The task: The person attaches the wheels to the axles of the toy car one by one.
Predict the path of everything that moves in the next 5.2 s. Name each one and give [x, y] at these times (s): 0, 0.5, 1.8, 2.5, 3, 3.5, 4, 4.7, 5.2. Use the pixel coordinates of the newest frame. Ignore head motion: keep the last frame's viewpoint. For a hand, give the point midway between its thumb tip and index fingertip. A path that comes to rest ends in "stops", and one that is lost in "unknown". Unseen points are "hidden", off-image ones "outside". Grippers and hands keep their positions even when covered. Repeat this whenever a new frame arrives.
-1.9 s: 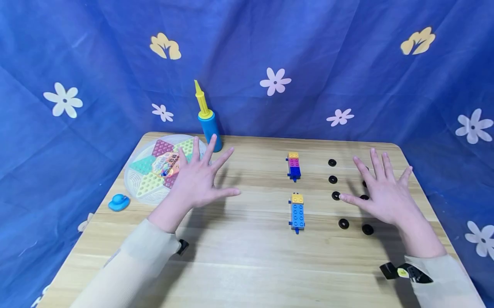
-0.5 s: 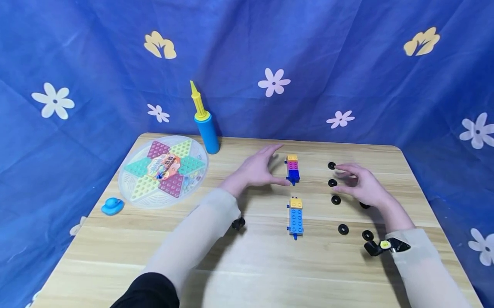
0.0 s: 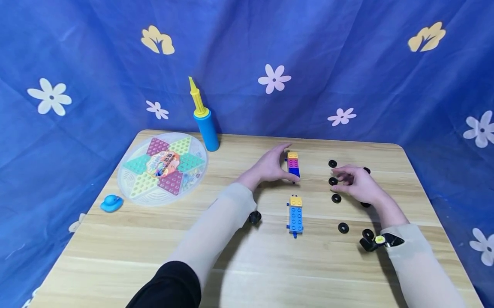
toy car with yellow, pink and dark blue blocks: [293, 165] [293, 164] [284, 162] [278, 173] stops
black toy wheel: [333, 181] [333, 179] [325, 173] [309, 184] [304, 188] [293, 188] stops
left hand: [283, 160] [284, 163] [277, 159] [272, 171] [273, 181] stops
right hand: [320, 179] [320, 180] [312, 174] [297, 188] [293, 190] [282, 191] stops

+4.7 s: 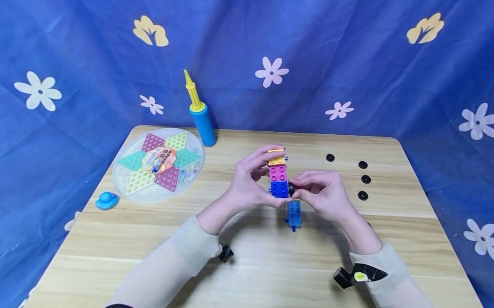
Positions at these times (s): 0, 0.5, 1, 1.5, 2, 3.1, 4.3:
black toy wheel: [291, 188] [291, 186] [292, 188] [295, 188] [297, 189] [291, 192] [277, 191]
left hand: [274, 179] [273, 176] [274, 177] [277, 178] [280, 177] [277, 164] [263, 163]
right hand: [277, 190] [279, 188] [281, 190] [281, 181] [282, 192] [278, 198] [343, 171]

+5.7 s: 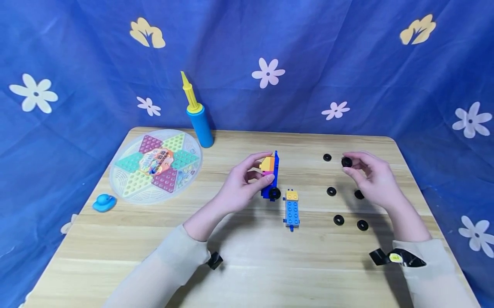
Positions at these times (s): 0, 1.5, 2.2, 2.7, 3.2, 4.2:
toy car with yellow, pink and dark blue blocks: [269, 175] [277, 181] [277, 182] [279, 183] stops
black toy wheel: [275, 194] [282, 198] [284, 199] [284, 200] stops
black toy wheel: [347, 162] [285, 172] [285, 172] [288, 171] [289, 175] [290, 176]
left hand: [260, 165] [268, 171] [269, 172] [270, 174] stops
right hand: [333, 163] [269, 175] [268, 174] [272, 174] [273, 177] [275, 179]

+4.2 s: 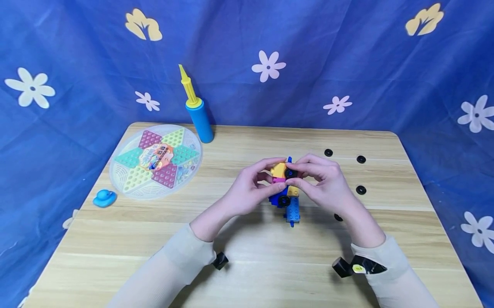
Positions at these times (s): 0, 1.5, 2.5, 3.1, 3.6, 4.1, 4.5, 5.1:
toy car with yellow, pink and dark blue blocks: [280, 182] [277, 180] [281, 182] [281, 180] [280, 172] [277, 169] [274, 168] [269, 172]
black toy wheel: [283, 201] hidden hidden hidden hidden hidden hidden [272, 156]
black toy wheel: [290, 173] hidden hidden hidden hidden hidden hidden [280, 181]
left hand: [273, 173] [267, 180] [264, 184] [262, 169] [256, 160] [259, 155] [257, 153] [260, 159]
right hand: [275, 175] [278, 183] [283, 182] [282, 186] [278, 183] [271, 184] [272, 187] [286, 185]

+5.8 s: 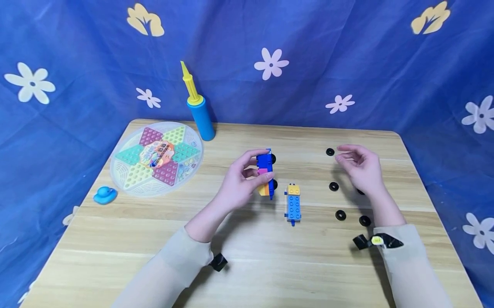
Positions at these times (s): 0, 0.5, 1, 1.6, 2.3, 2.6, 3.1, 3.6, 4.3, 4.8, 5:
toy car with yellow, pink and dark blue blocks: [266, 174] [265, 175] [268, 176] [270, 177] [274, 179] [277, 183] [278, 184] [279, 186] [281, 185] [277, 183] [273, 183]
black toy wheel: [275, 184] [274, 185] [276, 187] [279, 189] [283, 192] hidden hidden hidden hidden hidden hidden
black toy wheel: [330, 151] [330, 151] [329, 150] [318, 153] [304, 167] [294, 170] [287, 174] [289, 177] [289, 174] [284, 170] [280, 171]
left hand: [258, 163] [258, 165] [262, 166] [265, 167] [267, 167] [271, 172] [273, 174] [276, 176] [276, 176] [271, 172] [268, 173]
right hand: [325, 153] [319, 149] [317, 148] [303, 153] [287, 167] [277, 170] [272, 173] [273, 175] [273, 175] [288, 172] [305, 167]

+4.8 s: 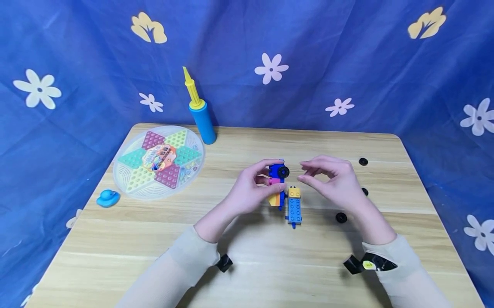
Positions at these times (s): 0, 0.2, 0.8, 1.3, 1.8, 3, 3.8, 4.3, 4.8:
black toy wheel: [283, 172] [280, 173] [276, 172] [274, 171] [275, 170] [282, 169] [287, 166] stops
black toy wheel: [363, 161] [363, 161] [363, 161] [363, 161] [364, 160] [338, 166] [307, 185] [295, 192] [291, 194]
left hand: [272, 175] [268, 175] [264, 174] [262, 174] [263, 174] [270, 172] [274, 169] stops
right hand: [288, 174] [305, 169] [346, 156] [353, 158] [350, 158] [318, 162] [288, 183] [278, 193] [274, 196]

